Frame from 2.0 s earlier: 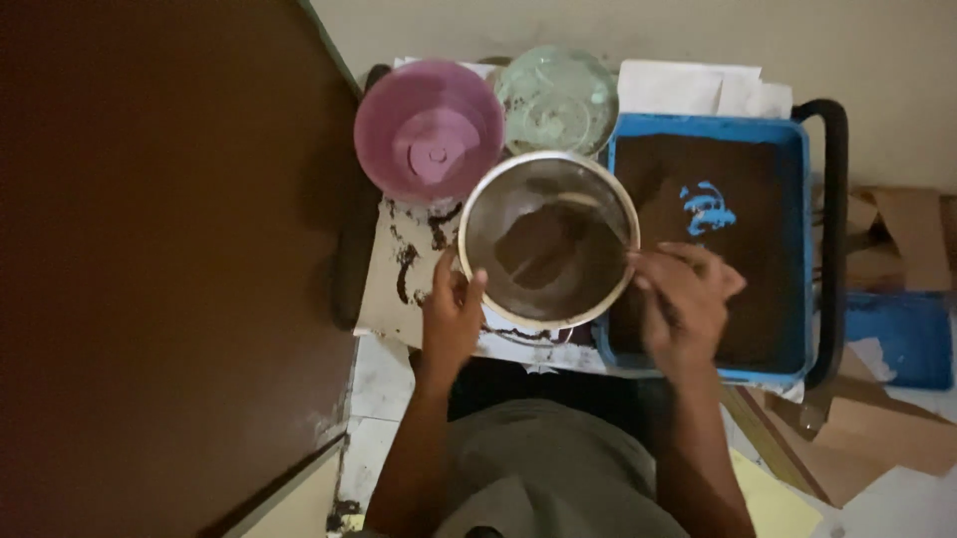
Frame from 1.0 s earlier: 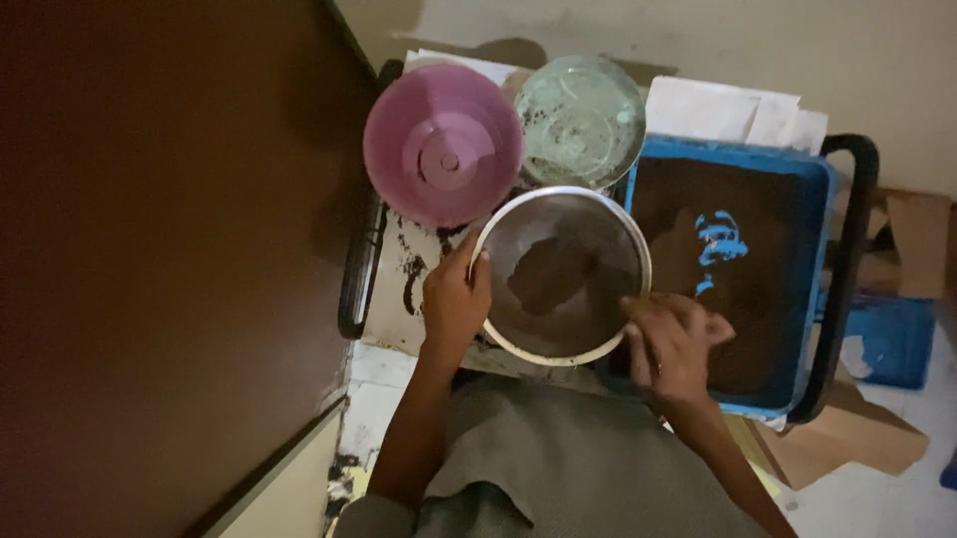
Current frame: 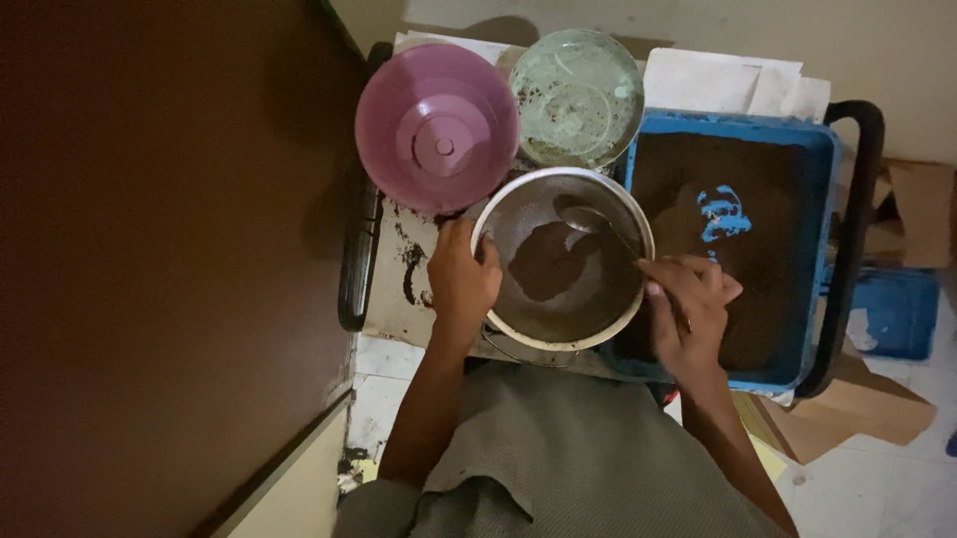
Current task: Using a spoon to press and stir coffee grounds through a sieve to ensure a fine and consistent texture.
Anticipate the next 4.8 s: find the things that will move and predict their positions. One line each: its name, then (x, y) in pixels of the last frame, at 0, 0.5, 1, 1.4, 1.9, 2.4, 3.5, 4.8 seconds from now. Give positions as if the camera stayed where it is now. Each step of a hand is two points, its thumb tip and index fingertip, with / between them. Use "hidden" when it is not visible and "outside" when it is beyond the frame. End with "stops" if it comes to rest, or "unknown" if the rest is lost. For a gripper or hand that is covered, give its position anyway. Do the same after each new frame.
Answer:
metal spoon: (619, 239) (631, 233) (607, 268) (611, 260) (628, 259) (623, 263) (609, 291) (622, 260)
left hand: (487, 237)/(483, 234) (490, 234)/(482, 207) (490, 246)/(479, 219) (500, 254)/(473, 215) (565, 318)/(472, 220) (568, 336)/(480, 225) (559, 346)/(500, 216) (493, 254)/(485, 221)
right hand: (653, 279)/(640, 260) (654, 288)/(641, 268) (645, 293)/(629, 280) (637, 281)/(627, 267) (658, 280)/(649, 262) (647, 319)/(636, 290) (641, 318)/(624, 300) (645, 311)/(631, 291)

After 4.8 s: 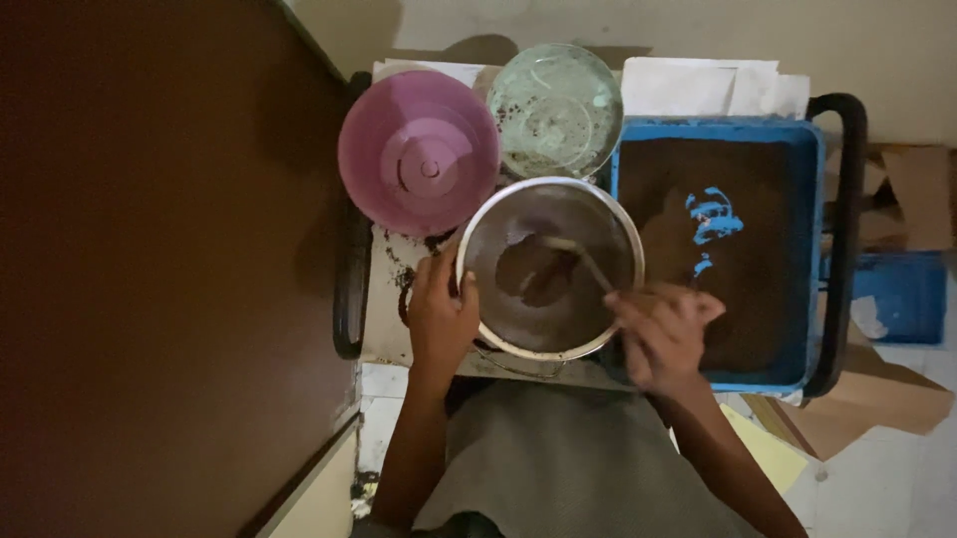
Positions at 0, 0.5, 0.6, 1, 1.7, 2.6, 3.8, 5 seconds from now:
metal spoon: (595, 272) (588, 278) (612, 250) (584, 285) (598, 289) (560, 325) (585, 290) (602, 265)
right hand: (622, 322)/(607, 303) (611, 311)/(595, 300) (632, 303)/(620, 290) (611, 308)/(598, 302) (635, 341)/(612, 324) (605, 349)/(579, 348) (614, 315)/(592, 304) (631, 312)/(607, 298)

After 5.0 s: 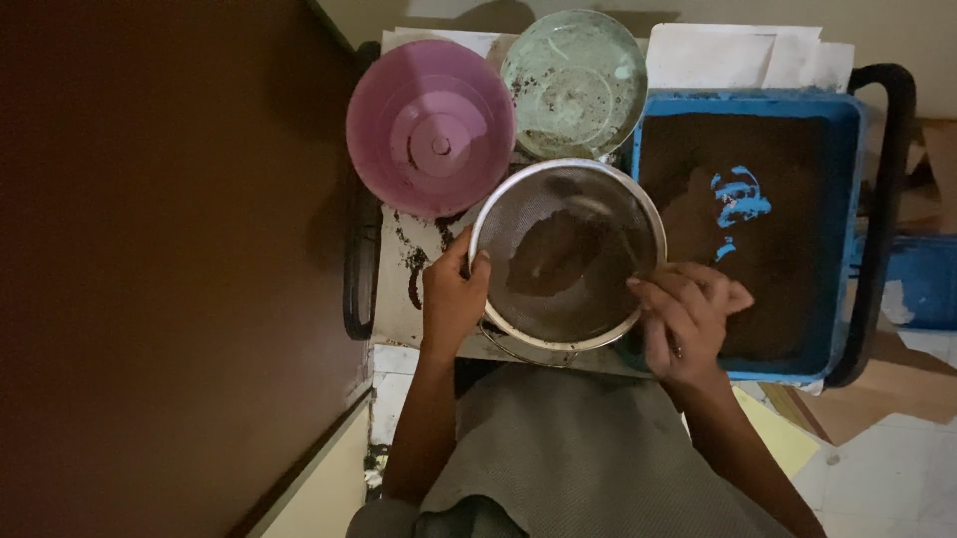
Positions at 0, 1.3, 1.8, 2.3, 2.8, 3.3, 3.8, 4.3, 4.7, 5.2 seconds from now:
metal spoon: (624, 248) (578, 299) (588, 286) (609, 265) (625, 259) (609, 268) (602, 272) (595, 284) (601, 268) (611, 235)
right hand: (653, 298)/(628, 283) (611, 336)/(592, 328) (619, 328)/(597, 317) (628, 314)/(608, 295) (651, 313)/(625, 300) (637, 308)/(609, 300) (627, 307)/(603, 301) (616, 311)/(597, 306) (625, 300)/(604, 285) (628, 283)/(613, 255)

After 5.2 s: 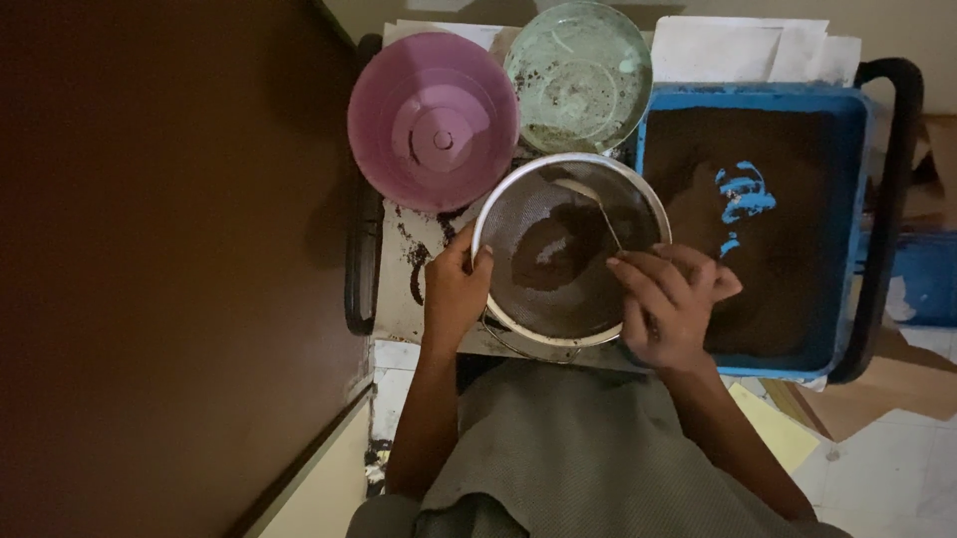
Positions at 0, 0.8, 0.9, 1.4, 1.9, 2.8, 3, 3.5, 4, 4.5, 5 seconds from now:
metal spoon: (612, 230) (617, 253) (611, 264) (597, 282) (603, 258) (625, 234) (638, 234) (618, 283) (614, 265) (615, 257) (633, 256)
right hand: (629, 279)/(613, 250) (649, 289)/(620, 284) (642, 293)/(615, 287) (625, 298)/(603, 302) (631, 281)/(608, 273) (656, 275)/(626, 270) (673, 273)/(640, 265) (639, 289)/(644, 287) (626, 260)/(626, 266) (630, 252)/(632, 257) (664, 245)/(660, 255)

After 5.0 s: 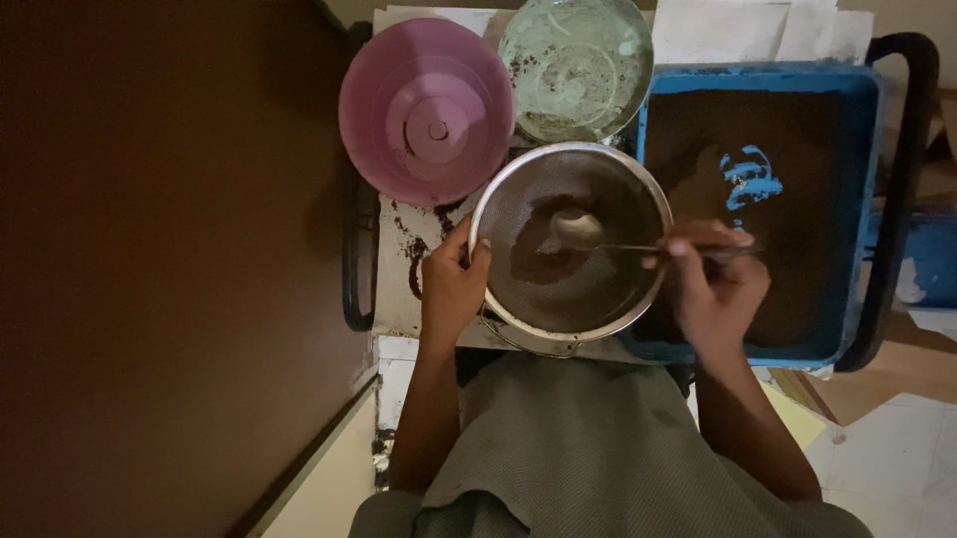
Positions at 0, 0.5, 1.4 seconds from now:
metal spoon: (634, 248) (619, 262) (627, 265)
right hand: (666, 236)/(662, 247) (635, 249)/(637, 264) (664, 242)/(658, 256)

